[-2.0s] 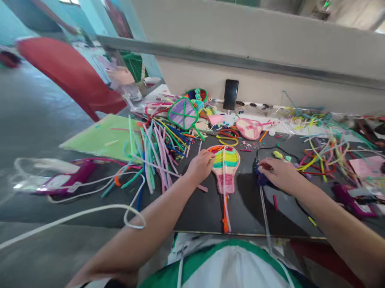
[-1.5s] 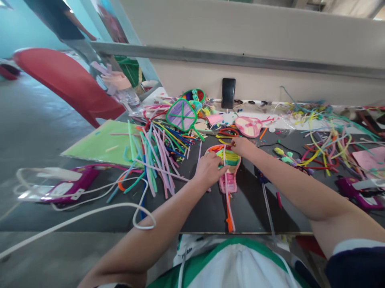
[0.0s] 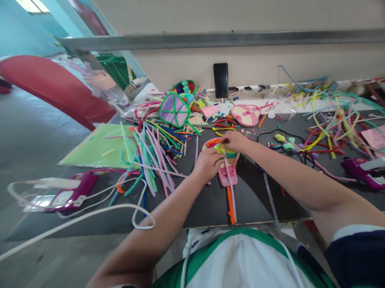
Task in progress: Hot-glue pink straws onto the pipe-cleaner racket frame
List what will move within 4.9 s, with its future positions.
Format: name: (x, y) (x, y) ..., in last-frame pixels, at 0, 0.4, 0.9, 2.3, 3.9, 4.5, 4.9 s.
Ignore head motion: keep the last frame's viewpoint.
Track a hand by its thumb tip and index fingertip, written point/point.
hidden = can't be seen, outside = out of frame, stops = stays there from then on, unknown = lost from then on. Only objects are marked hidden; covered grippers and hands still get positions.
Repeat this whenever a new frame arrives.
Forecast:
left hand: (224, 159)/(225, 157) (226, 161)/(226, 161) (225, 162)/(227, 160) (225, 162)/(227, 161) (224, 163)/(227, 159) (203, 145)/(205, 142) (206, 147)/(210, 143)
right hand: (224, 146)/(220, 143) (221, 145)/(225, 145) (224, 145)/(225, 147) (226, 147)/(225, 146) (239, 158)/(224, 155) (238, 159)/(222, 156) (236, 160)/(222, 156)

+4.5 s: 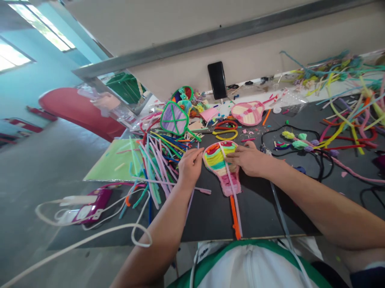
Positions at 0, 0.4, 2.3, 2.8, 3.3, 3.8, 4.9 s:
left hand: (202, 153)/(205, 149) (206, 154)/(210, 149) (218, 153)/(223, 146) (220, 153)/(224, 146) (223, 157)/(226, 148) (223, 162)/(226, 148) (227, 166)/(226, 147)

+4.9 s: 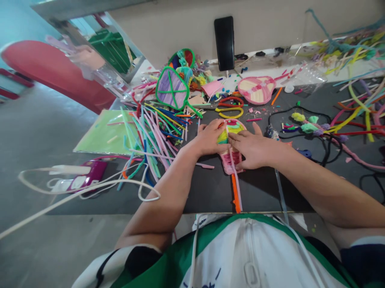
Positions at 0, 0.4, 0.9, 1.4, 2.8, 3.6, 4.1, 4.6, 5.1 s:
left hand: (229, 146)/(230, 126) (231, 149)/(229, 126) (233, 149)/(228, 124) (234, 150)/(228, 124) (233, 150)/(228, 122) (231, 151)/(229, 125) (219, 142)/(227, 130) (222, 142)/(228, 135) (224, 140)/(228, 137)
right hand: (236, 165)/(227, 144) (236, 166)/(228, 145) (249, 173)/(239, 175) (244, 179)/(237, 181) (240, 184)/(231, 184) (234, 147)/(226, 141) unknown

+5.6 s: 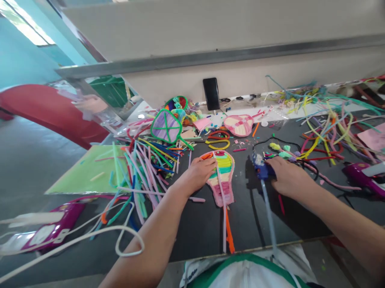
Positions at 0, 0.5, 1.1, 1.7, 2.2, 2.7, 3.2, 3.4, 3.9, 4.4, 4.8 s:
blue hot glue gun: (262, 168) (237, 144) (236, 149) (236, 150) (235, 151) (234, 150) (232, 151) stops
right hand: (276, 176)/(266, 163) (231, 153)/(234, 159) (230, 158)/(234, 163) (230, 160)/(235, 166) (229, 160)/(234, 163) stops

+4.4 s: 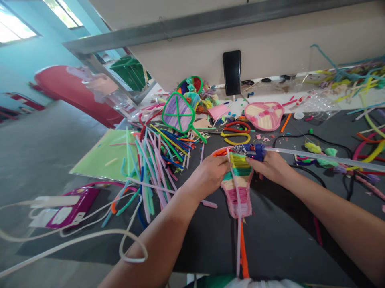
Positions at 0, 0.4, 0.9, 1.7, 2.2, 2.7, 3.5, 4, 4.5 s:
right hand: (247, 160)/(253, 162) (247, 162)/(254, 164) (247, 161)/(255, 164) (246, 158)/(250, 161) (247, 161)/(253, 165) (247, 162)/(253, 166) (248, 157)/(255, 172) stops

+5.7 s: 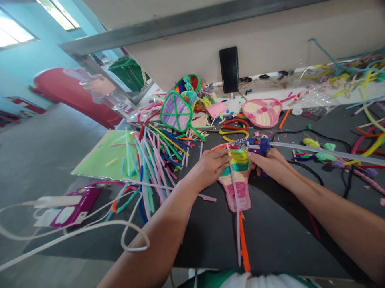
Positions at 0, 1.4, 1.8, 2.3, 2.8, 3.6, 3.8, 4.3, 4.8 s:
blue hot glue gun: (257, 146) (256, 144) (254, 142) (253, 142) stops

